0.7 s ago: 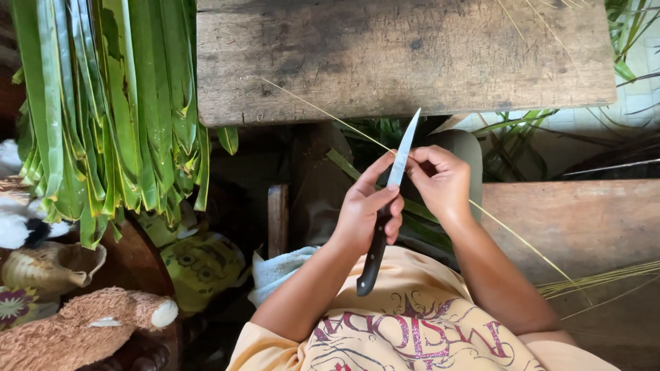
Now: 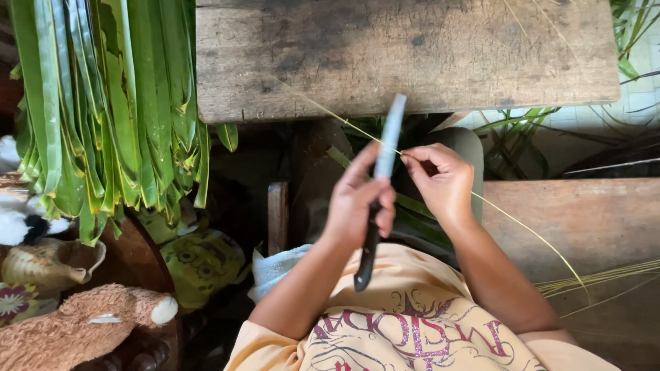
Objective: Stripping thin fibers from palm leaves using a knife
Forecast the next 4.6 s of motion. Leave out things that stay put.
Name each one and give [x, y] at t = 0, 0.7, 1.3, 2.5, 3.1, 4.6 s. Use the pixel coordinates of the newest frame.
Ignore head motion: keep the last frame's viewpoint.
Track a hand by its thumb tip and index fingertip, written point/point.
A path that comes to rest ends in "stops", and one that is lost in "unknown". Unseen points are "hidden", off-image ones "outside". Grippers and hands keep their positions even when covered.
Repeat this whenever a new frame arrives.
black-handled knife: [381, 193] [371, 187] [383, 191] [374, 184] [370, 180] [389, 195]
thin yellow palm leaf rib: [438, 173] [440, 172] [430, 170] [394, 153] [392, 156] [380, 141]
left hand: [385, 179]/[379, 145] [376, 171]/[372, 141] [388, 181]/[380, 141] [377, 175]/[366, 137] [373, 169]/[370, 136] [393, 183]/[392, 151]

